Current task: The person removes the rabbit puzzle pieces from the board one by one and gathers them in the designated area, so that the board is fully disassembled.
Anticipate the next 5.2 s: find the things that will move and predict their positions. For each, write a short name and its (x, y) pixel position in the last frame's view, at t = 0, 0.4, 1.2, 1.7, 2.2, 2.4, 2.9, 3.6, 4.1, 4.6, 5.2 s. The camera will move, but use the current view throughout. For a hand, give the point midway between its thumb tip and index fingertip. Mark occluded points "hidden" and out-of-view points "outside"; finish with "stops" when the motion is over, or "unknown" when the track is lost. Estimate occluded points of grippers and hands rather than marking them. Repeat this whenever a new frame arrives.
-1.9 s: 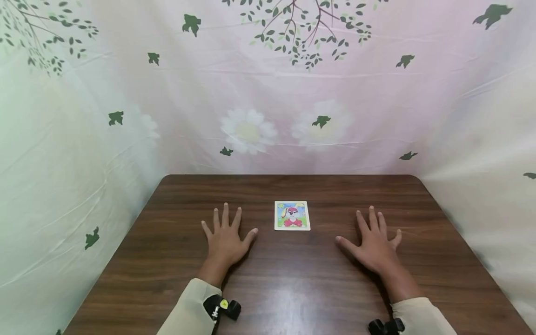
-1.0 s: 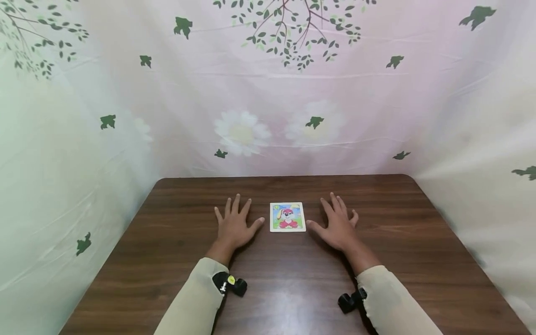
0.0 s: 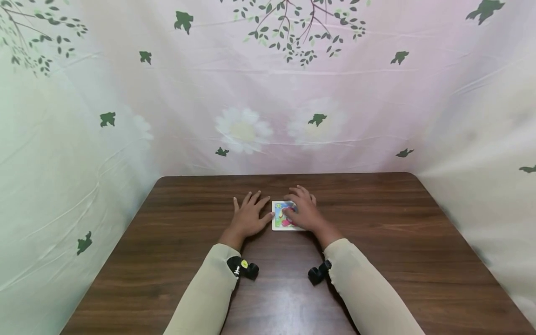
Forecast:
blue and green corner puzzle piece: (279, 207) (279, 206) (279, 206) (280, 206) (280, 205) (280, 205) (280, 205) (287, 206) (301, 205) (312, 204) (312, 207)
right hand: (287, 206) (284, 208) (283, 208) (283, 208) (283, 208) (283, 207) (283, 208) (293, 205) (310, 204) (320, 204) (320, 207)

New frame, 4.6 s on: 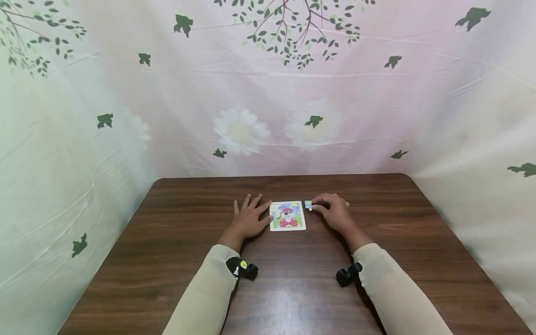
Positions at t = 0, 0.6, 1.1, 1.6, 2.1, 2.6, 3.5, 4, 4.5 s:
right hand: (317, 205) (317, 208) (316, 208) (317, 206) (309, 202) (300, 201) (289, 209) (289, 209) (285, 211)

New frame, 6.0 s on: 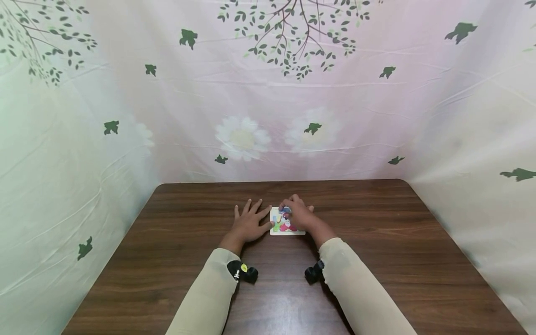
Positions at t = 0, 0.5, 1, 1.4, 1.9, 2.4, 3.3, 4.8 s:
blue and pink edge puzzle piece: (286, 211) (286, 211) (287, 210) (287, 211) (290, 212) (303, 210) (318, 210) (319, 212)
right hand: (287, 216) (287, 216) (286, 216) (287, 215) (295, 213) (312, 211) (328, 213) (322, 213)

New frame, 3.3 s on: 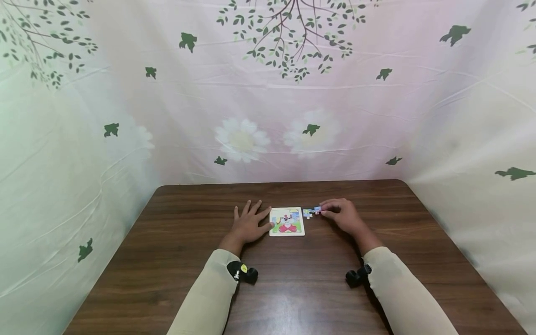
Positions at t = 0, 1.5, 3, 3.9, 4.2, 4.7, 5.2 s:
right hand: (326, 212) (320, 213) (297, 217) (298, 215) (298, 214) (299, 213) (310, 213)

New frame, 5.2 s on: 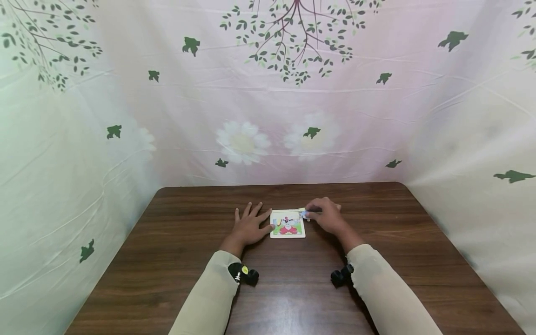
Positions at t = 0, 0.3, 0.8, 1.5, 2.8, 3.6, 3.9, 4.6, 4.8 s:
blue and yellow corner puzzle piece: (304, 214) (309, 213) (318, 211) (331, 212) (332, 216) stops
right hand: (310, 214) (317, 213) (327, 212) (340, 213) (340, 216) (340, 214) (338, 211) (318, 212) (314, 212)

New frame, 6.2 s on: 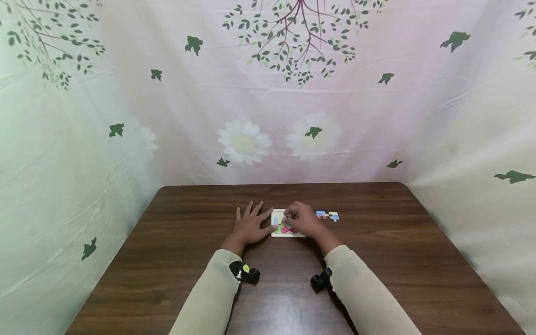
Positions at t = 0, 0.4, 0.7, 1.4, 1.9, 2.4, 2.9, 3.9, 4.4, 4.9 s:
rabbit ear edge puzzle piece: (278, 222) (278, 222) (279, 222) (279, 222) (278, 221) (279, 220) (289, 219) (310, 218) (311, 222) (311, 223)
right hand: (287, 221) (285, 223) (284, 224) (285, 223) (287, 222) (287, 221) (297, 219) (318, 219) (319, 223) (319, 224)

